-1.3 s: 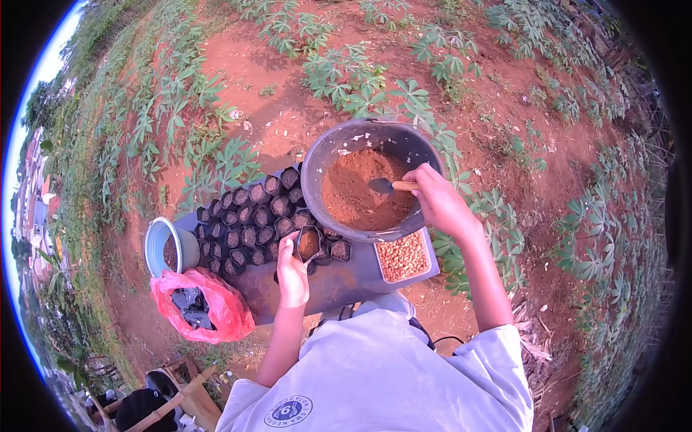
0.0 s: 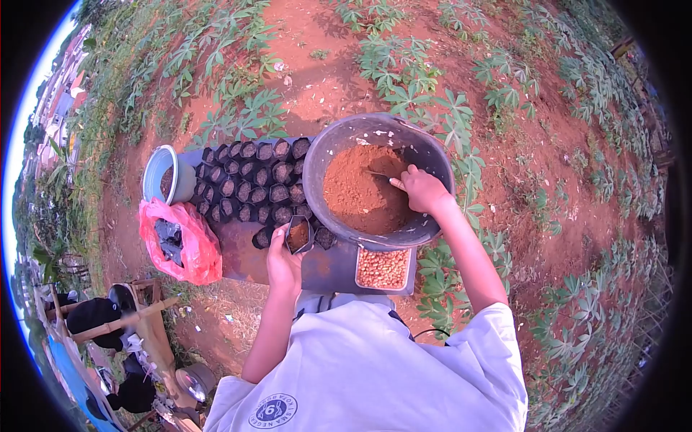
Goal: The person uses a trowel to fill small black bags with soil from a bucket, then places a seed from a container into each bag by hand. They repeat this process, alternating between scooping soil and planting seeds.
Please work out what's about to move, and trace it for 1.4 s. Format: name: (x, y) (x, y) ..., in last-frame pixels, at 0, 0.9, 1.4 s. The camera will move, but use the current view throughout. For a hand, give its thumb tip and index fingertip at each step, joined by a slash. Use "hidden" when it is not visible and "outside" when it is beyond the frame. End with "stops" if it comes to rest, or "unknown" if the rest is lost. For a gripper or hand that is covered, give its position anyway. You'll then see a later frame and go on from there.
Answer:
small trowel with wooden handle: (388, 178) (371, 190) (378, 183)
small black seedling bag: (298, 234) (288, 224) (284, 232)
left hand: (278, 230)/(291, 222) (266, 219)/(280, 211) (263, 230)/(276, 221)
right hand: (413, 195)/(408, 183) (392, 202)/(390, 193) (404, 195)/(399, 187)

